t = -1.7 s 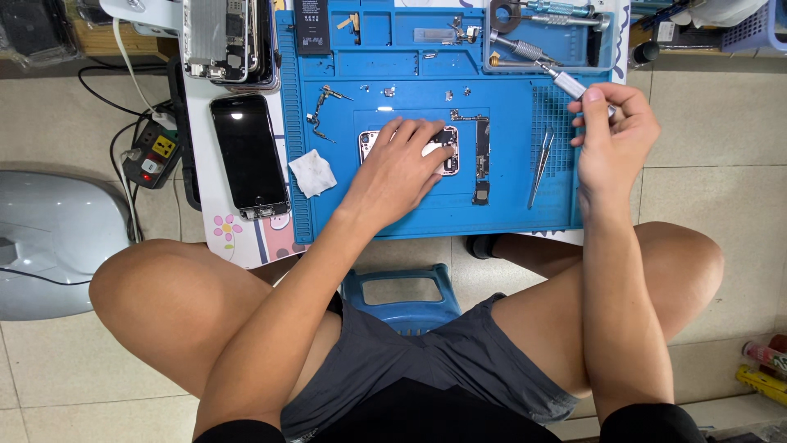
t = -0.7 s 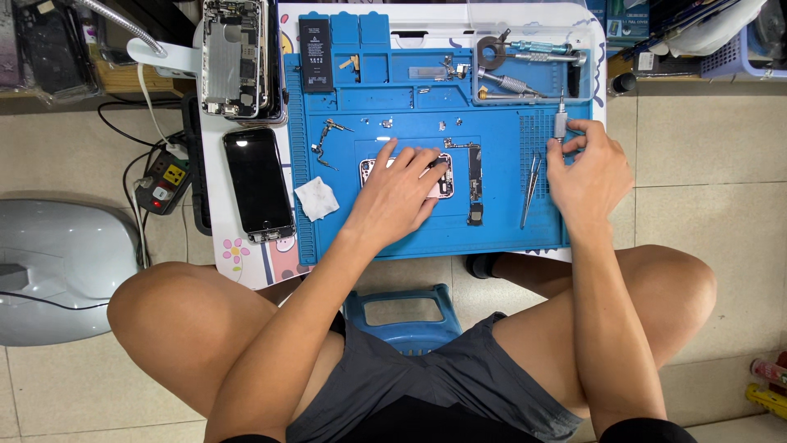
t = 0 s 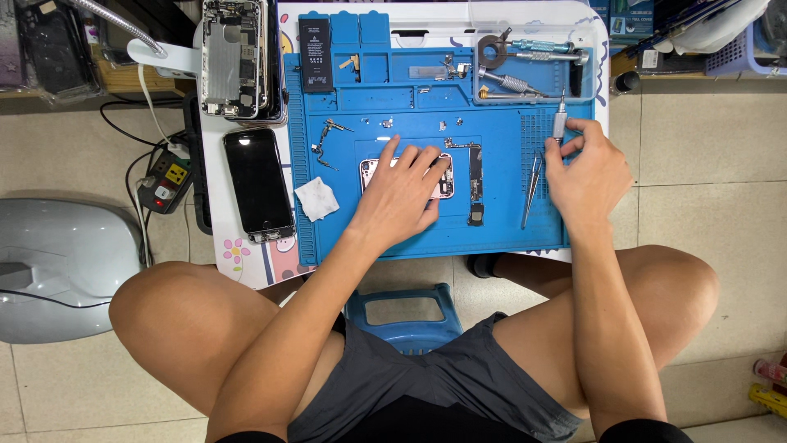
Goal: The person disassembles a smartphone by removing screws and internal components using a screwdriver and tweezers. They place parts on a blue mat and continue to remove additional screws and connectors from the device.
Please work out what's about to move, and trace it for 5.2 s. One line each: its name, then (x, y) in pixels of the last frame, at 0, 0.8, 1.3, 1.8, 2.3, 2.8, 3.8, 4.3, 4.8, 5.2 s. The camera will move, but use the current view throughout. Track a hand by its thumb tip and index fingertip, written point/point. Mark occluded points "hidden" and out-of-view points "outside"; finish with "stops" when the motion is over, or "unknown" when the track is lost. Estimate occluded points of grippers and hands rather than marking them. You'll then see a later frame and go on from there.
silver precision screwdriver: (559, 123) (558, 85) (533, 77) stops
curved metal tweezers: (530, 191) (530, 191) (530, 191) (530, 191) (534, 167) (466, 153) hidden hidden hidden hidden
right hand: (553, 142)/(569, 125) (564, 103)/(566, 85) (547, 84)/(539, 67) (552, 129)/(554, 136) (522, 166)/(530, 162) (470, 150)/(472, 155) (450, 129)/(467, 149) (454, 125)/(467, 146) (453, 125)/(470, 140) (451, 129)/(464, 146)

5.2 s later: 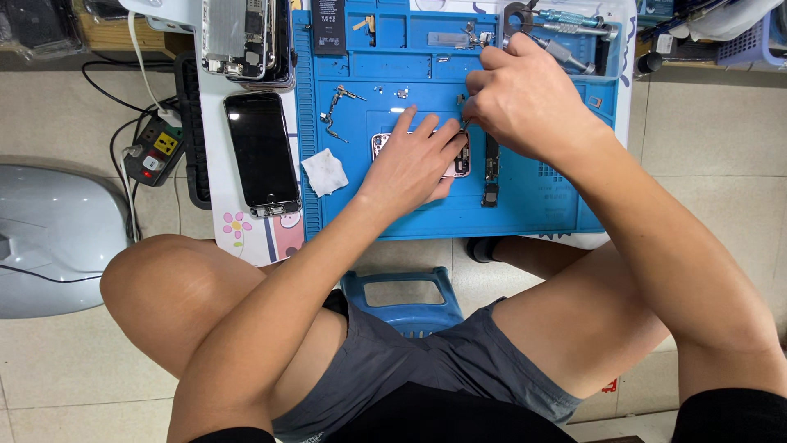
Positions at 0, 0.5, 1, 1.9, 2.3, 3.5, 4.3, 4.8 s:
curved metal tweezers: hidden (485, 120) (494, 118) (493, 121) (500, 122) (519, 154) (502, 184) (491, 191)
rose gold phone housing: (421, 155) (421, 155) (423, 155) (422, 154) (421, 154) (463, 207) (451, 243) (449, 245)
left hand: (453, 172)/(461, 134) (452, 175)/(463, 133) (452, 177)/(463, 132) (449, 178)/(461, 139) (449, 179)/(461, 139) (474, 184)/(466, 130) (444, 184)/(456, 169) (446, 188)/(458, 171)
right hand: (475, 101)/(486, 120) (481, 111)/(489, 114) (490, 112)/(491, 114) (495, 119)/(495, 117) (494, 126)/(492, 126) (489, 151)/(486, 168) (487, 175)/(472, 168) (475, 180)/(464, 179)

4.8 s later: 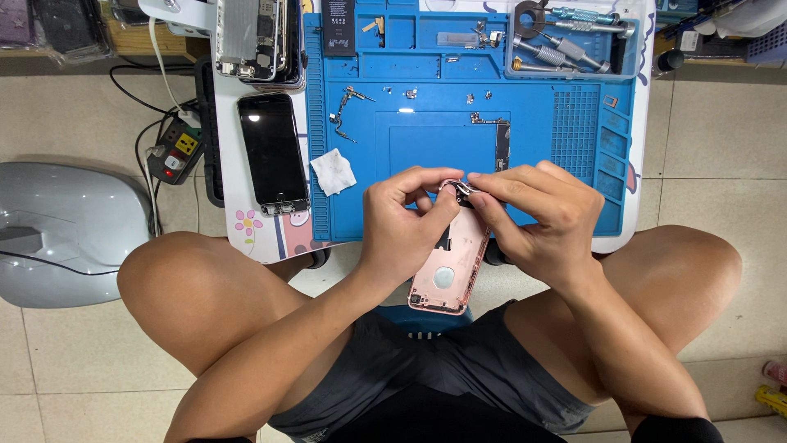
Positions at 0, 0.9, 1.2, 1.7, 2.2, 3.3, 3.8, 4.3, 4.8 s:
curved metal tweezers: (492, 194) (490, 193) (491, 195) (490, 200) (493, 203) (503, 206) stops
rose gold phone housing: (451, 247) (452, 253) (451, 252) (450, 253) (450, 254) (454, 265) (451, 264) (450, 258) (451, 257)
right hand: (477, 183)/(465, 182) (477, 182)/(465, 185) (479, 183)/(468, 185) (478, 187)/(467, 188) (478, 188)/(472, 191) (490, 198)/(479, 201) (491, 199)/(477, 201) (488, 197)/(478, 198) (485, 194)/(475, 196)

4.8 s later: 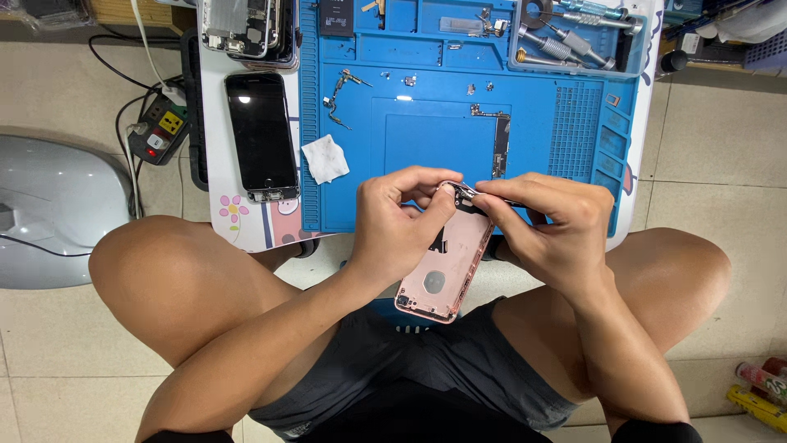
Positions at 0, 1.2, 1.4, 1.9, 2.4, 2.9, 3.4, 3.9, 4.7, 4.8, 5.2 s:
curved metal tweezers: (502, 201) (541, 172) (546, 169) (551, 177) (545, 175) (573, 152) (620, 153) (582, 153) (620, 156) stops
rose gold phone housing: (445, 253) (453, 245) (457, 243) (458, 246) (453, 248) (459, 173) (432, 147) (432, 151) (428, 148) stops
left hand: (446, 188)/(459, 175) (438, 178)/(443, 154) (443, 180)/(447, 154) (449, 184)/(452, 156) (451, 184)/(456, 158) (447, 153)/(454, 117) (442, 126)/(466, 124) (447, 129)/(459, 120) (445, 156)/(452, 150) (443, 159)/(450, 149) (439, 162)/(446, 144)
right hand: (483, 189)/(473, 191) (487, 181)/(486, 162) (492, 179)/(492, 161) (496, 185)/(498, 165) (497, 192)/(499, 164) (517, 154)/(522, 138) (575, 150)/(578, 139) (559, 155)/(570, 138) (503, 202)/(508, 182) stops

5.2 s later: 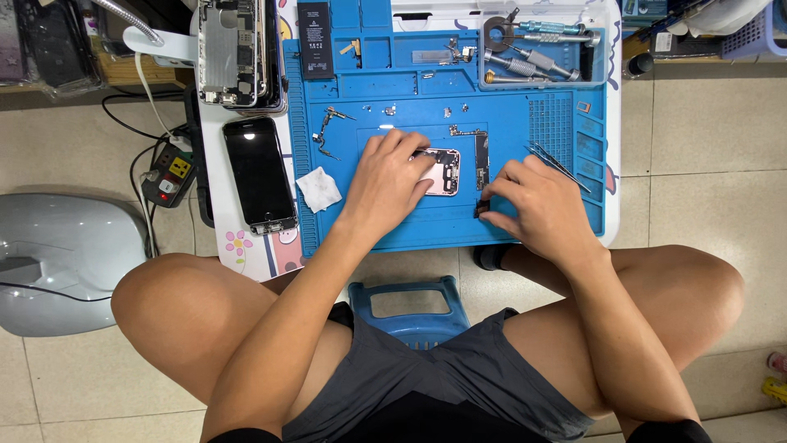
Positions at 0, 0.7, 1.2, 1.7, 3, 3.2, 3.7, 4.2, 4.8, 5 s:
small black speaker module: (483, 207) (455, 159) (449, 156) stops
left hand: (426, 182)/(430, 165) (447, 171)/(455, 157) (440, 161)/(439, 146) (443, 168)/(447, 147) (440, 166)/(442, 160) stops
right hand: (488, 214)/(489, 197) (460, 162)/(454, 153) (462, 163)/(462, 157) (463, 166)/(465, 160) (461, 161)/(466, 160) (463, 161)/(467, 154) (460, 173)/(464, 158) stops

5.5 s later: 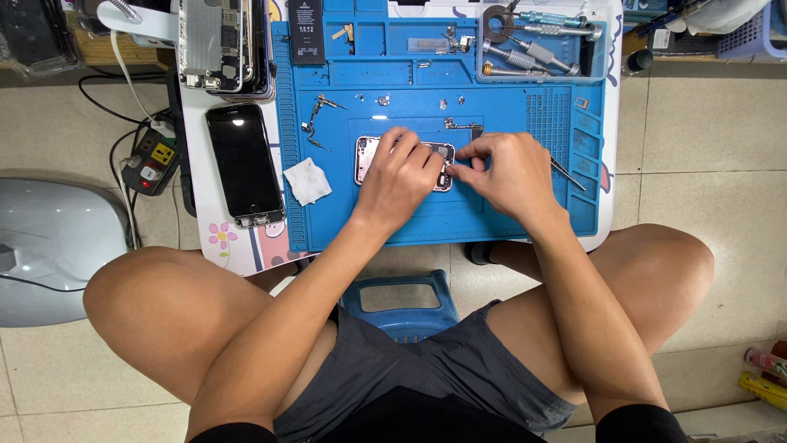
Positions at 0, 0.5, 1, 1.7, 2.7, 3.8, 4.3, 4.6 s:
right hand: (460, 165)/(461, 154) (459, 168)/(460, 154) (465, 158)/(461, 157) (469, 156)/(462, 157) (452, 147)/(466, 164) stops

